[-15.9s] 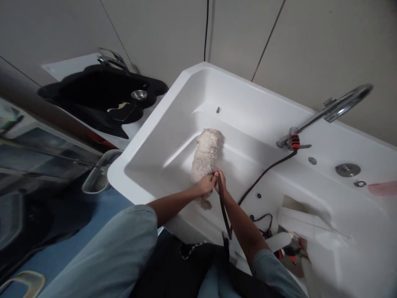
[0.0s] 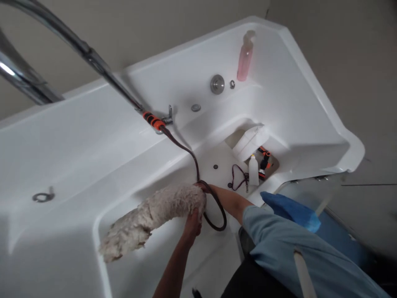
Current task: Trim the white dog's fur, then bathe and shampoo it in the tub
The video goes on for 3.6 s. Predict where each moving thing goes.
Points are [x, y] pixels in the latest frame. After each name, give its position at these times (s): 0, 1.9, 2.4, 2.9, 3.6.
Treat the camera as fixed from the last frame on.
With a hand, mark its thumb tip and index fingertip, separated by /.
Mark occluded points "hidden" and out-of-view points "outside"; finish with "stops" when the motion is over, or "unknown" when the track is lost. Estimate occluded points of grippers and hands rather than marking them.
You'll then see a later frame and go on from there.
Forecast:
white dog: [158, 214] hidden [170, 209] stops
small white squeeze bottle: [253, 171] hidden [233, 185] [237, 192] [235, 180]

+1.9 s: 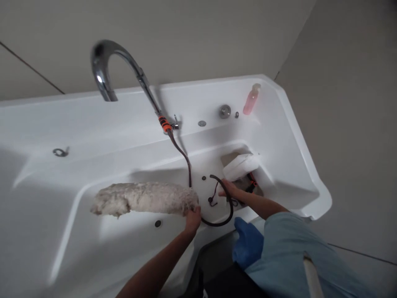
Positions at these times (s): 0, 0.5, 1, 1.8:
large white plastic jug: [241, 166] [241, 166] [241, 166] [232, 163]
right hand: [218, 194]/[220, 187] [208, 191]/[212, 196] [220, 201]/[218, 200] [218, 161]/[219, 162]

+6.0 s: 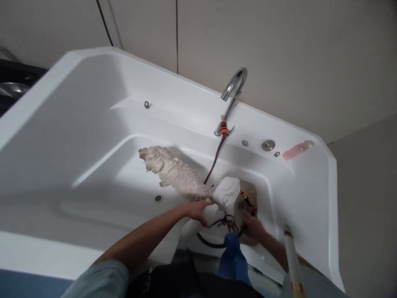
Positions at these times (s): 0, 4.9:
white dog: [176, 175] [168, 163]
dark rubber hose: [212, 245] [208, 188]
left hand: [203, 226]/[212, 210] [187, 201]/[195, 183]
right hand: [246, 214]/[246, 215] [228, 129]/[228, 134]

